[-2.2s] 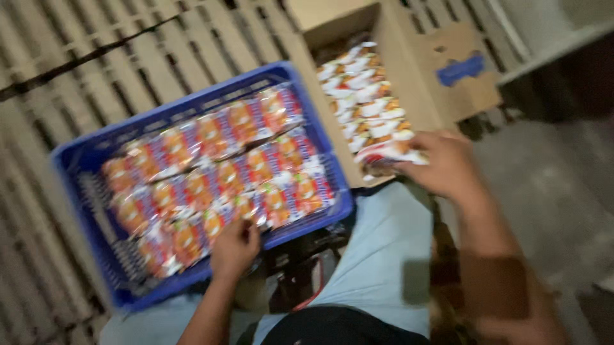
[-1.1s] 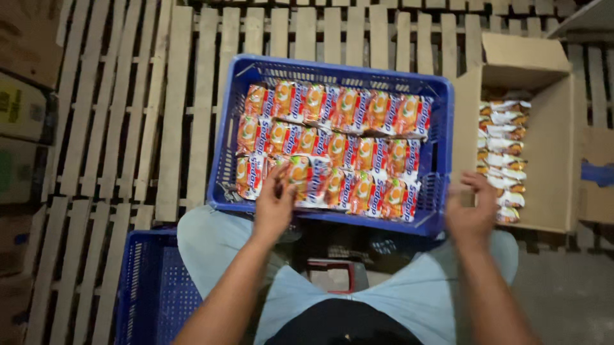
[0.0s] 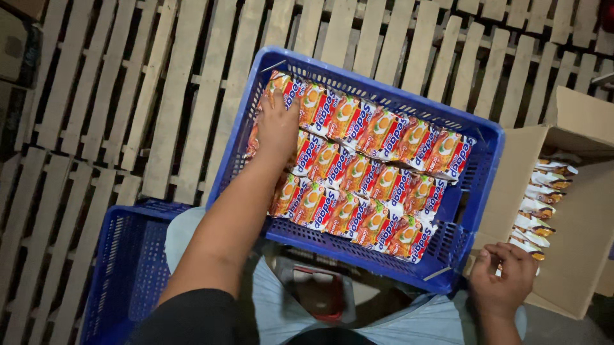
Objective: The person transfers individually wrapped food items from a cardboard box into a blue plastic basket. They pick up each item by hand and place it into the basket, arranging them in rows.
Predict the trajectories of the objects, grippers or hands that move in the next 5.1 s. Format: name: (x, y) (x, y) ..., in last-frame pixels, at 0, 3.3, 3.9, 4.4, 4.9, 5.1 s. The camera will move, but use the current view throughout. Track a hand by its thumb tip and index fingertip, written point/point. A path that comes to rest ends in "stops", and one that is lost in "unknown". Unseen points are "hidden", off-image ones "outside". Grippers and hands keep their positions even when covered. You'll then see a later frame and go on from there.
Sedaap noodle packet: hidden (613, 223) (450, 285) (369, 244) (418, 196) (424, 194)
left hand: (290, 153)/(295, 98) (345, 238)/(340, 232) (382, 284)/(383, 264) (353, 249)/(345, 218) (408, 201)/(400, 181) (412, 195)/(406, 182)
right hand: (488, 253)/(490, 247) outside (458, 318)/(477, 288) (455, 288)/(477, 281) (492, 267)/(499, 242) (496, 266)/(502, 242)

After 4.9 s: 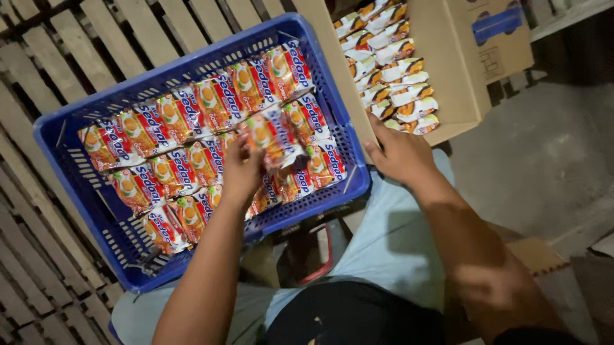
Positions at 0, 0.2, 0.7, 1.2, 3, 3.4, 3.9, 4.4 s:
Sedaap noodle packet: (272, 137) (299, 122) (309, 114) (305, 118) stops
Sedaap noodle packet: hidden hidden hidden hidden (365, 23) (421, 65) (368, 150) (293, 203)
left hand: (266, 149)/(253, 136) (290, 132)/(280, 124) (305, 129)/(292, 138) (262, 207)/(257, 205) (258, 203)/(257, 203) (258, 206)/(255, 212) (277, 210)/(274, 204) (271, 216)/(251, 198)
right hand: (369, 146)/(368, 118) (369, 144)/(368, 117) (370, 144)/(369, 117) (371, 148)/(372, 120) (398, 22)/(384, 7) (469, 60)/(464, 56) (386, 204)/(412, 157) (316, 245)/(321, 204)

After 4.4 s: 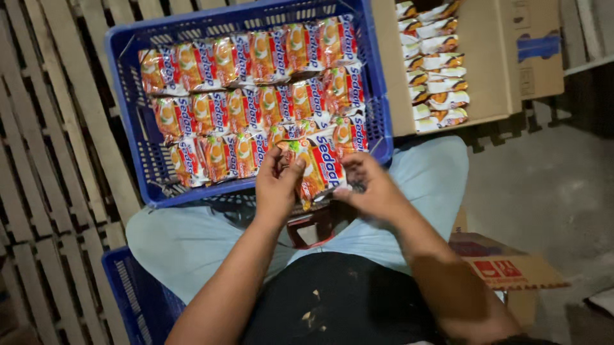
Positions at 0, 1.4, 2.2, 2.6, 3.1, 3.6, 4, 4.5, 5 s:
Sedaap noodle packet: (316, 169) (307, 97) stops
Sedaap noodle packet: hidden hidden hidden hidden (450, 11) (424, 34) (456, 69) (387, 141) (277, 146)
left hand: (302, 159)/(286, 143) (298, 104)/(286, 108) (306, 156)/(295, 159) (299, 161)/(295, 160) (290, 172)/(285, 166) (301, 159)/(294, 157) (304, 154)/(297, 149) (300, 153)/(301, 148) (267, 154)/(252, 130)
right hand: (337, 197)/(349, 161) (402, 107)/(407, 92) (404, 110)/(408, 97) (398, 116)/(403, 102) (465, 18)/(457, 10) (436, 36)/(439, 23) (504, 56)/(505, 59) (415, 168)/(426, 145) (369, 152)/(373, 127)

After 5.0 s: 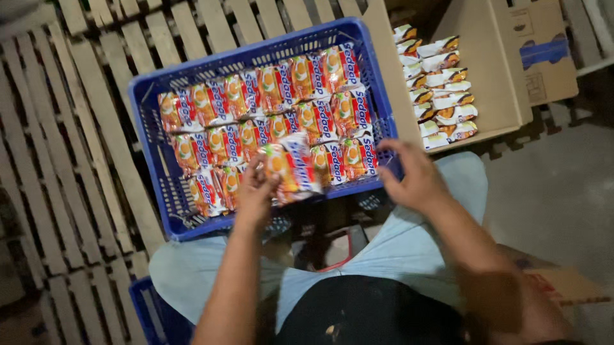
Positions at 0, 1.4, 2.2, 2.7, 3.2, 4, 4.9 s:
Sedaap noodle packet: (291, 169) (283, 125) stops
Sedaap noodle packet: hidden hidden (450, 49) (450, 49) (427, 57) (498, 88) (299, 160)
left hand: (281, 178)/(266, 156) (287, 144)/(265, 133) (349, 175)/(342, 176) (344, 179)/(341, 180) (343, 181)/(338, 185) (348, 175)/(343, 177) (289, 173)/(279, 157)
right hand: (380, 171)/(382, 146) (394, 146)/(412, 101) (394, 150)/(412, 106) (402, 135)/(414, 99) (434, 59)/(427, 37) (522, 101)/(524, 93) (387, 145)/(412, 115)

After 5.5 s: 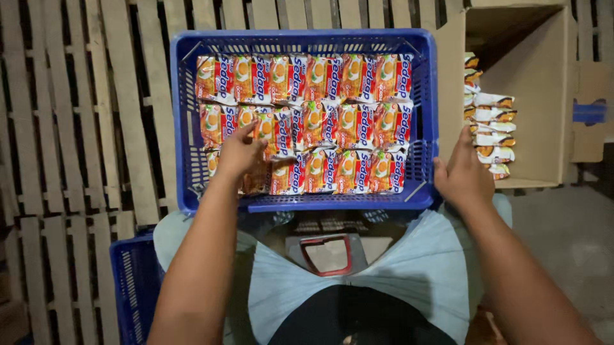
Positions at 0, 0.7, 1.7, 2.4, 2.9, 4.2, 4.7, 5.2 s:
Sedaap noodle packet: (494, 100) (494, 100) (494, 100) (476, 105) (500, 101) (332, 188) (225, 158) (234, 124)
left hand: (270, 142)/(260, 123) (276, 133)/(252, 114) (346, 186)/(331, 191) (338, 186)/(326, 195) (339, 183)/(328, 191) (319, 197)/(307, 174) (213, 160)/(207, 145) (225, 138)/(195, 118)
right hand: (438, 164)/(468, 126) (435, 164)/(464, 126) (485, 171)/(491, 146) (495, 118)/(484, 92) (523, 113)/(509, 110) (423, 179)/(415, 180) (439, 159)/(472, 134) (433, 163)/(462, 136)

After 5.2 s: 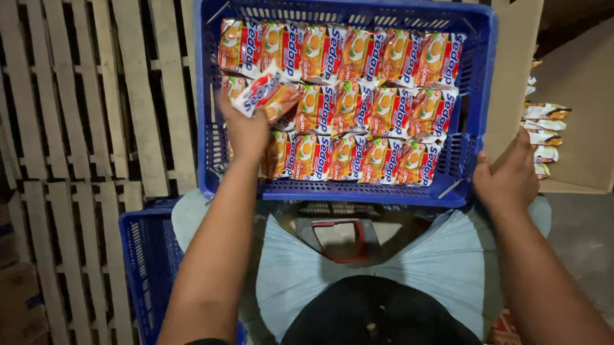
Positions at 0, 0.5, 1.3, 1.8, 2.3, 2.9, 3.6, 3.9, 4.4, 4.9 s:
Sedaap noodle packet: (267, 97) (265, 90) (281, 108) stops
Sedaap noodle packet: (546, 111) (546, 111) (546, 111) (546, 111) (546, 111) (521, 109) outside (541, 184) (423, 170) (246, 107)
left hand: (258, 112)/(224, 88) (245, 112)/(245, 39) (268, 114)/(288, 91) (373, 166)/(367, 171) (392, 177)/(377, 175) (393, 174)/(379, 175) (394, 182)/(384, 188) (408, 185)/(409, 175) (408, 177)/(398, 145) (233, 115)/(228, 95)
right hand: (484, 156)/(522, 129) (485, 157)/(523, 130) (486, 159)/(523, 130) (480, 158)/(523, 129) (498, 160)/(518, 132) (539, 124)/(526, 95) outside (531, 226)/(576, 198) (450, 203)/(473, 171) (468, 161)/(519, 130)

